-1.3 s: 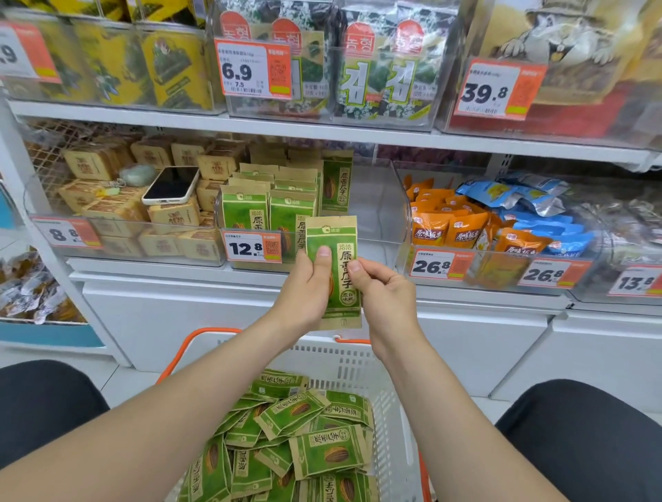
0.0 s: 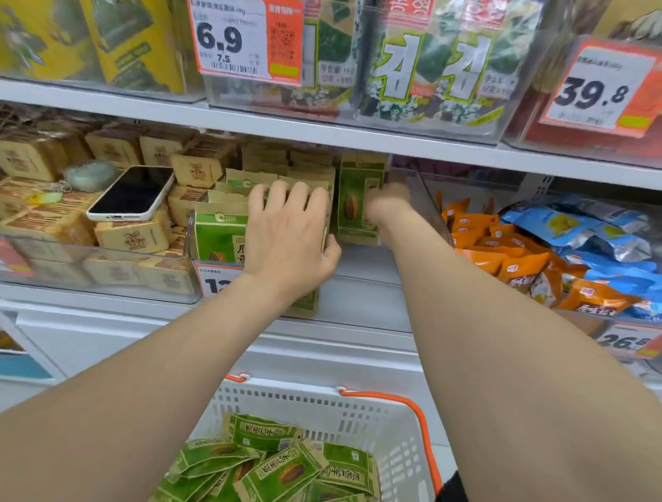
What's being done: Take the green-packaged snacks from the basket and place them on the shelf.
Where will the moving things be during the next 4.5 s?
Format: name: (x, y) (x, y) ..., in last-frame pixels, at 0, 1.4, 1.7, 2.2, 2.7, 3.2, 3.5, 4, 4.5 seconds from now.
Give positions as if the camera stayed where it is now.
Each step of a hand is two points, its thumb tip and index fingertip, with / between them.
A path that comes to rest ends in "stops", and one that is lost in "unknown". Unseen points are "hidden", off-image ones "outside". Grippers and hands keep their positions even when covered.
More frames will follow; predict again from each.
green sunflower seed packet: (359, 203) (353, 284) stops
green sunflower seed packet: (281, 474) (281, 474) (281, 474) (281, 474) (293, 476) (300, 459) (325, 408) (337, 337) (370, 229)
left hand: (329, 239)/(314, 217) (328, 332)/(303, 333) (306, 459)/(298, 446) outside outside/(292, 463) (290, 451)/(291, 456) (297, 390)/(310, 413) (301, 283)/(306, 315) (320, 249)/(304, 218)
right hand: (367, 190)/(378, 185) (352, 277)/(355, 273) (354, 401)/(350, 392) (362, 476)/(351, 471) (362, 463)/(360, 475) (365, 450)/(346, 440) (330, 446)/(335, 431) (343, 317)/(353, 312) (358, 209)/(375, 222)

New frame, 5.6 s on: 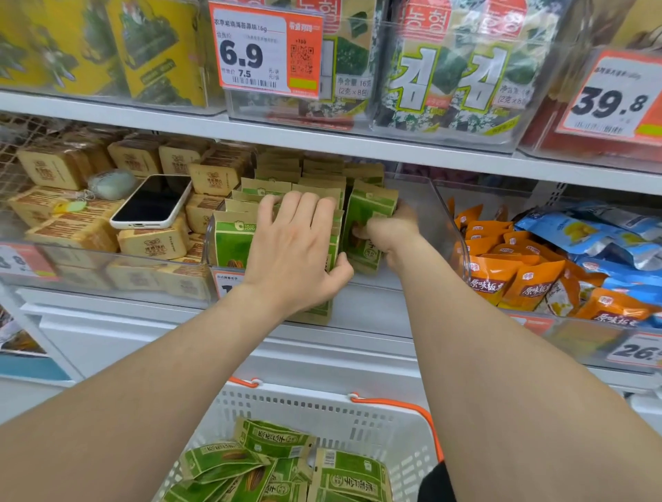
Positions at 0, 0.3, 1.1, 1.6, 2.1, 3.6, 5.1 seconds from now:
green sunflower seed packet: (363, 259) (365, 213) (363, 204) (363, 202) stops
green sunflower seed packet: (369, 223) (364, 219) (362, 213) (362, 210) (362, 215) (368, 303) (368, 303)
green sunflower seed packet: hidden hidden hidden hidden hidden outside (355, 428)
left hand: (341, 254)/(321, 213) (341, 254)/(320, 214) (342, 257)/(324, 214) (344, 256)/(326, 215) (354, 267)/(339, 216) outside (347, 463)/(335, 439)
right hand: (348, 233)/(365, 214) (355, 218)/(394, 195) (350, 213)/(379, 209) (350, 212)/(377, 215) (358, 258)/(355, 260) outside (385, 419)/(368, 436)

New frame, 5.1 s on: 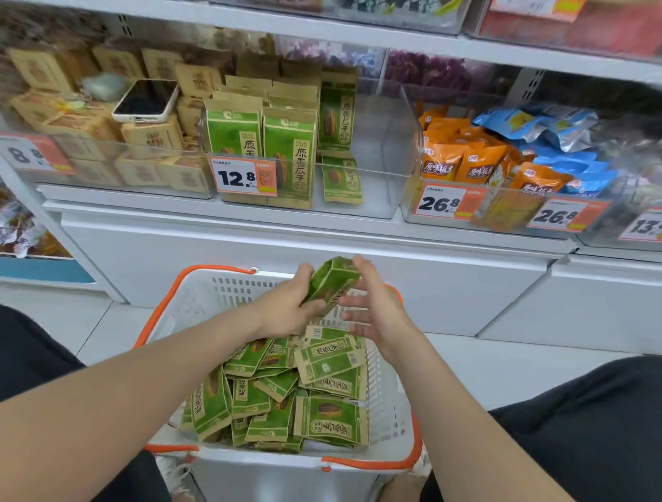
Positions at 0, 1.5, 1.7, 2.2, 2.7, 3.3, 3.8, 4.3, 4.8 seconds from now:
green sunflower seed packet: (340, 179) (340, 179) (340, 179) (340, 179) (334, 154) (336, 108) (334, 94) (335, 97) hidden
green sunflower seed packet: (333, 283) (356, 134) (346, 146) (336, 162) (344, 133) (340, 133) (339, 122) stops
left hand: (326, 302)/(317, 289) (313, 156)/(296, 111) (313, 148)/(302, 112) (315, 149)/(305, 119) (310, 150)/(303, 114) (311, 148)/(307, 113) (309, 148)/(306, 117) (310, 150)/(305, 111) (307, 142)/(305, 116)
right hand: (352, 263)/(342, 283) (354, 130)/(371, 122) (343, 148)/(356, 139) (332, 171)/(353, 160) (336, 150)/(355, 133) (323, 124)/(354, 128) (326, 130)/(326, 123) (320, 157)/(323, 124) (349, 129)/(337, 125)

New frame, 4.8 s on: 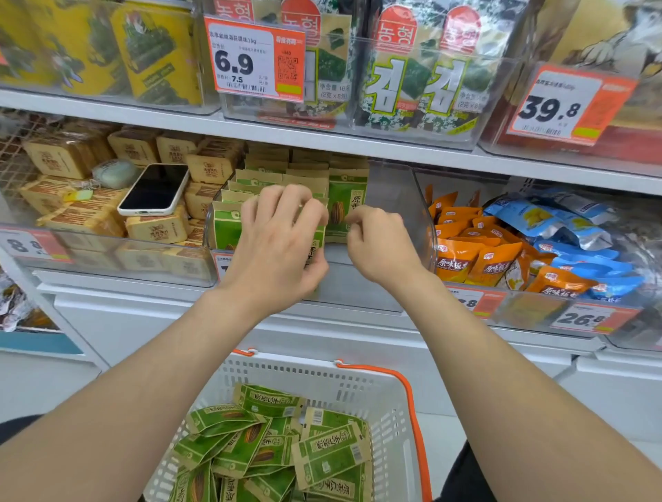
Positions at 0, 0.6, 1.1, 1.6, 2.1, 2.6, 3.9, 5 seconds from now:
green sunflower seed packet: (329, 453) (329, 453) (337, 456) (341, 469) (345, 408) (349, 365) (371, 205) (347, 212)
left hand: (317, 250)/(315, 224) (302, 380)/(306, 367) (309, 465)/(323, 436) (304, 463)/(323, 467) (330, 399)/(337, 402) (328, 315)/(335, 362) (333, 242)/(308, 201) (331, 244)/(307, 199)
right hand: (359, 227)/(347, 219) (340, 365)/(333, 352) (367, 425)/(347, 395) (371, 430)/(352, 413) (373, 439)/(367, 400) (360, 344)/(359, 329) (374, 204)/(390, 193) (345, 224)/(356, 228)

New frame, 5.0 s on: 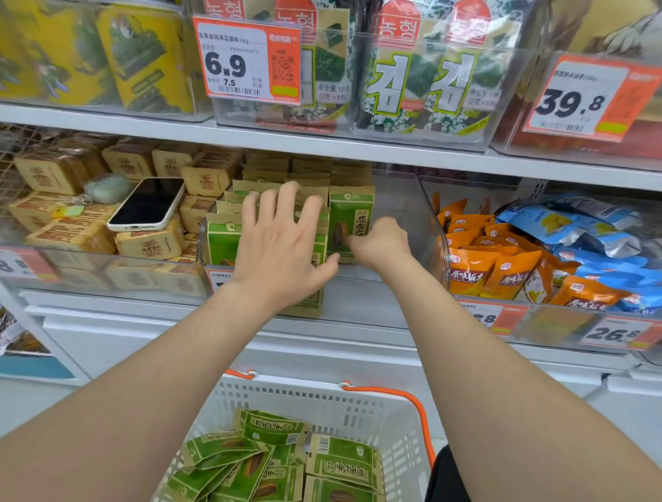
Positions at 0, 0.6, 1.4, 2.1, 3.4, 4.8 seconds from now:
green sunflower seed packet: (277, 481) (277, 481) outside outside (330, 374) (366, 221)
left hand: (334, 256)/(307, 209) (318, 252)/(318, 233) outside/(296, 500) (286, 479)/(304, 446) (292, 318)/(286, 383) (330, 257)/(309, 219)
right hand: (349, 235)/(360, 239) (368, 237)/(363, 244) (363, 456)/(342, 446) (347, 449)/(335, 448) (334, 346)/(350, 347) (376, 214)/(386, 206)

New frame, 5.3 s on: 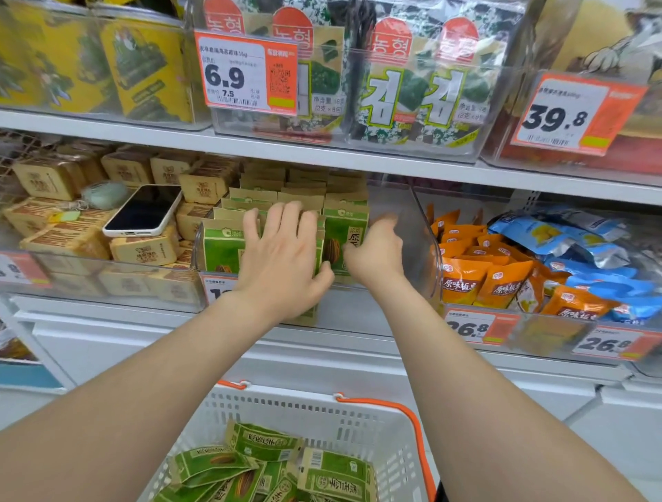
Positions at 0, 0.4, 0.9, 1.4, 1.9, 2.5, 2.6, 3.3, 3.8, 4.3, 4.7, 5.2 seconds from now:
green sunflower seed packet: outside outside outside outside outside outside outside (339, 352) (377, 264) (372, 204) (356, 241) (346, 249)
left hand: (325, 263)/(304, 227) (326, 265)/(303, 226) (337, 275)/(317, 273) (315, 457)/(307, 450) outside outside (319, 475)/(336, 466) (302, 347)/(310, 293) (349, 266)/(348, 261) (341, 219)/(330, 211) (327, 262)/(300, 232) (325, 268)/(300, 223)
right hand: (350, 245)/(371, 232) (356, 246)/(389, 232) (368, 260)/(363, 249) (370, 432)/(350, 415) (370, 480)/(355, 480) (377, 471)/(373, 477) (383, 462)/(378, 470) (359, 352)/(353, 340) (395, 251)/(444, 225) (393, 218)/(393, 202) (375, 248)/(379, 238) (353, 258)/(362, 255)

